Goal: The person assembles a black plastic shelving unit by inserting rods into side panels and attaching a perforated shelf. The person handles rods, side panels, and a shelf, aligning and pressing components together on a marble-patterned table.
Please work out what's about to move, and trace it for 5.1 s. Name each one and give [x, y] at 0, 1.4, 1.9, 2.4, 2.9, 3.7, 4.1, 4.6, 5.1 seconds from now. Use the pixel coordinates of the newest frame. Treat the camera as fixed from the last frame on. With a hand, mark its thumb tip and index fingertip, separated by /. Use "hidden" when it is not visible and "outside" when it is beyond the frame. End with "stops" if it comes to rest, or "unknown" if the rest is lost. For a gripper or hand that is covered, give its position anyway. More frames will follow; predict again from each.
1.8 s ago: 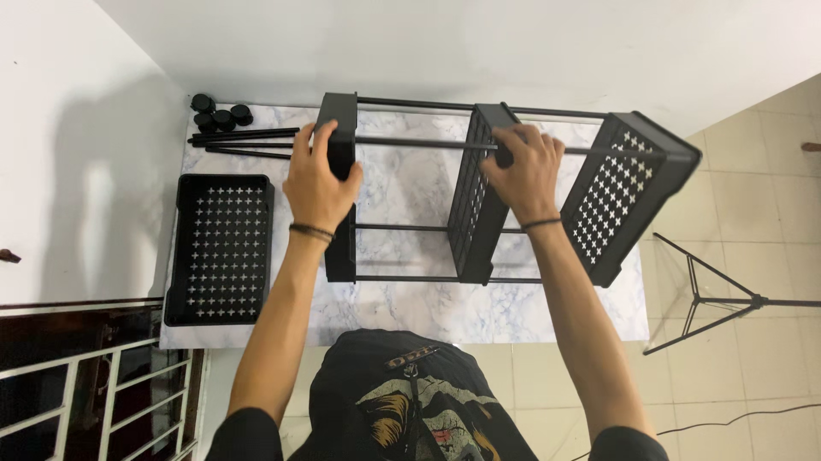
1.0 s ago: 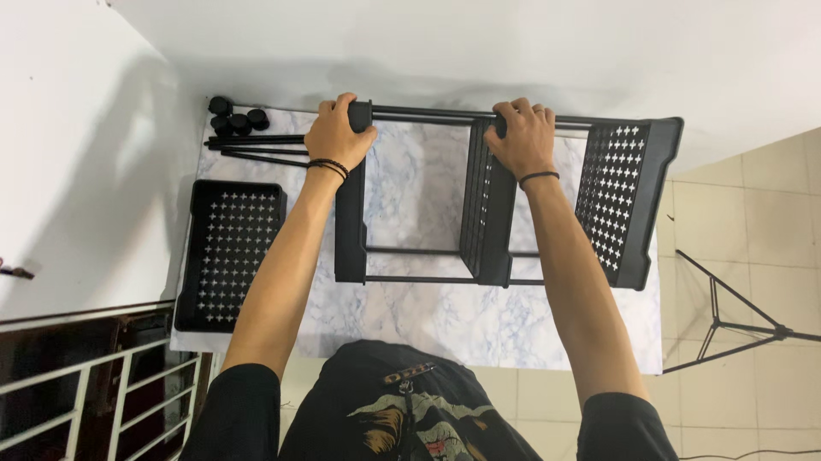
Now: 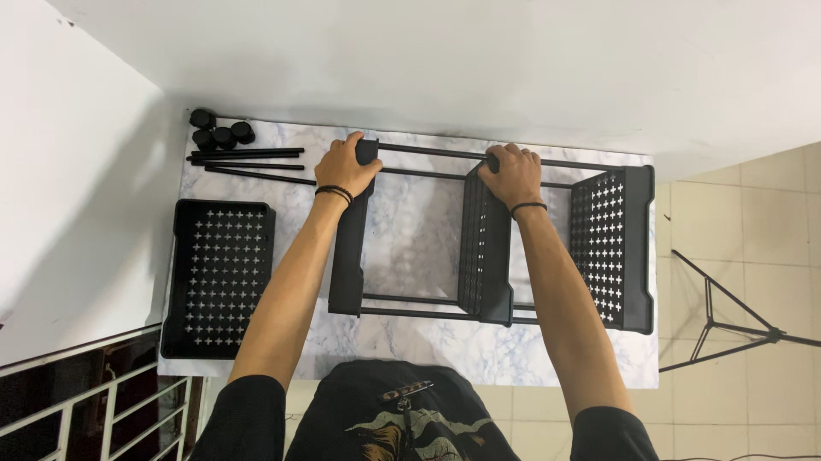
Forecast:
left hand: [378, 163]/[359, 134] [336, 283]/[331, 262] [333, 282]/[333, 260] [333, 280]/[331, 259] [335, 278]/[333, 258] [339, 279]/[337, 258] [339, 280]/[335, 259] [335, 318]/[330, 285] [356, 308]/[337, 284]
right hand: [487, 166]/[490, 153] [410, 323]/[410, 315] [404, 322]/[414, 317] [395, 318]/[406, 318] [393, 315]/[411, 312] [392, 326]/[392, 309] [415, 345]/[406, 339] [414, 321]/[409, 299] [380, 310]/[377, 292]

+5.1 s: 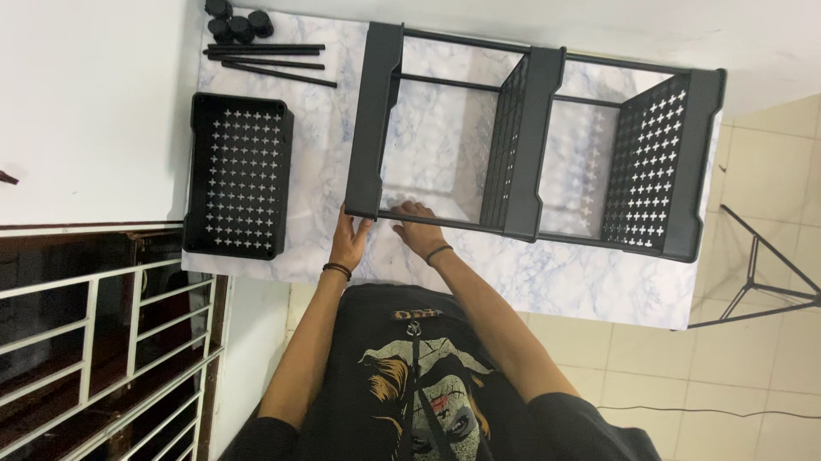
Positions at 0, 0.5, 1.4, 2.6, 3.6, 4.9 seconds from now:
left hand: [370, 219]/[354, 196] [365, 218]/[341, 187] [342, 176]/[356, 149] [351, 174]/[357, 152] [362, 176]/[360, 155] [361, 176]/[361, 157]
right hand: [395, 229]/[393, 210] [402, 252]/[403, 232] [396, 217]/[411, 224] [389, 223]/[416, 223] [391, 221]/[408, 224] [389, 224]/[407, 218]

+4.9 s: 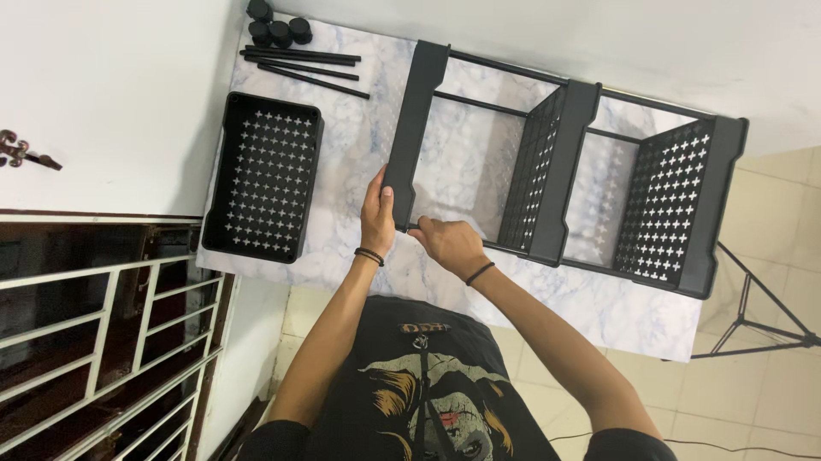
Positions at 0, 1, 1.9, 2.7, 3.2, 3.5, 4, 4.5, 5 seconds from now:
black three-tier shelving unit: [552, 173] [553, 170] [560, 174] [556, 178] [555, 169] [556, 170] [562, 174] [596, 202] [611, 227]
left hand: [388, 185]/[386, 166] [385, 185]/[386, 165] [385, 187]/[385, 165] [373, 204]/[371, 180] [399, 234]/[373, 208] [414, 242]/[368, 205] [414, 238]/[376, 201] [439, 222]/[393, 173] [455, 177]/[411, 125]
right hand: [410, 234]/[427, 230] [413, 226]/[433, 239] [412, 223]/[444, 238] [495, 273]/[501, 268] [524, 274]/[554, 264] [528, 269]/[558, 253] [537, 264]/[551, 235] [588, 268]/[609, 219] [634, 235]/[642, 183]

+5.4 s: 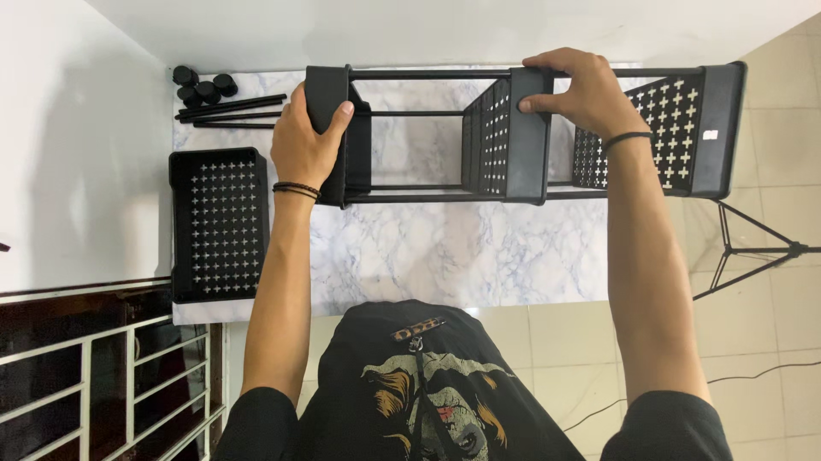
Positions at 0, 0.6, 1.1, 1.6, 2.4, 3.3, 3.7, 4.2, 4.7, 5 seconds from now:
black three-tier shelving unit: [509, 137] [500, 117] [504, 116] [505, 116] [503, 115] [494, 111] [495, 110] [492, 117] [488, 109] [487, 106]
left hand: [351, 107]/[310, 85] [322, 112]/[312, 90] [323, 105]/[313, 85] [318, 109]/[315, 96] [323, 112]/[323, 97] [326, 112]/[316, 93] [328, 112]/[319, 93] [329, 120]/[316, 89] [323, 125]/[307, 76] [322, 122]/[306, 72]
right hand: [525, 110]/[529, 65] [511, 67]/[525, 33] [501, 59]/[518, 25] [372, 168]/[385, 166] [365, 169]/[385, 165] [361, 169]/[392, 167] [359, 153]/[401, 171] [386, 168]/[406, 164] [376, 167]/[409, 180] [372, 160]/[419, 174]

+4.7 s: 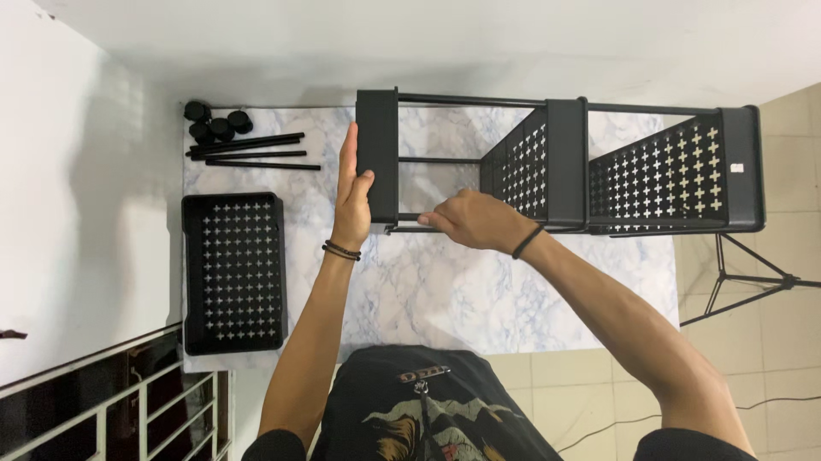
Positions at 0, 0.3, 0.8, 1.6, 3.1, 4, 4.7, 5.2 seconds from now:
black three-tier shelving unit: [539, 166] [538, 163] [537, 168] [540, 174] [537, 178] [571, 206] [570, 208] [559, 188]
left hand: [367, 176]/[353, 126] [367, 174]/[351, 122] [368, 174]/[352, 125] [373, 165]/[357, 124] [364, 179]/[346, 143] [417, 216]/[384, 176] [364, 265]/[374, 233] [396, 272]/[379, 250]
right hand: [421, 219]/[451, 229] [416, 211]/[461, 223] [414, 222]/[434, 217] [414, 210]/[441, 205] [553, 185]/[568, 162] [590, 213]/[605, 193] [599, 240]/[635, 219] [534, 262]/[560, 239]

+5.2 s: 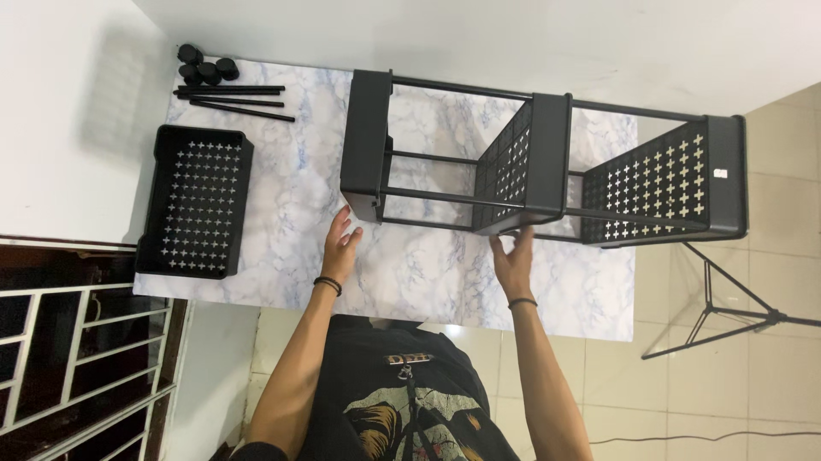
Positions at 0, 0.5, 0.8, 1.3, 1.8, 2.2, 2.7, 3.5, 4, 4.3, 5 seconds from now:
black three-tier shelving unit: [525, 164] [524, 164] [522, 165] [511, 190] [499, 180] [497, 173] [494, 174] [491, 161] [489, 153] stops
left hand: [360, 228]/[348, 207] [362, 212]/[353, 198] [356, 214]/[348, 198] [353, 212]/[345, 198] [349, 193]/[348, 178] [351, 182]/[350, 169] [348, 184]/[348, 175] [307, 179]/[344, 162] [317, 175]/[345, 159] [333, 176]/[346, 158] [334, 174]/[347, 158]
right hand: [494, 235]/[522, 216] [495, 231]/[502, 221] [496, 231]/[505, 219] [501, 222]/[507, 223] [500, 195]/[503, 201] [500, 186]/[503, 194] [501, 186]/[512, 186] [407, 234]/[420, 231] [399, 230]/[417, 230] [397, 229]/[422, 241] [390, 233]/[407, 229]

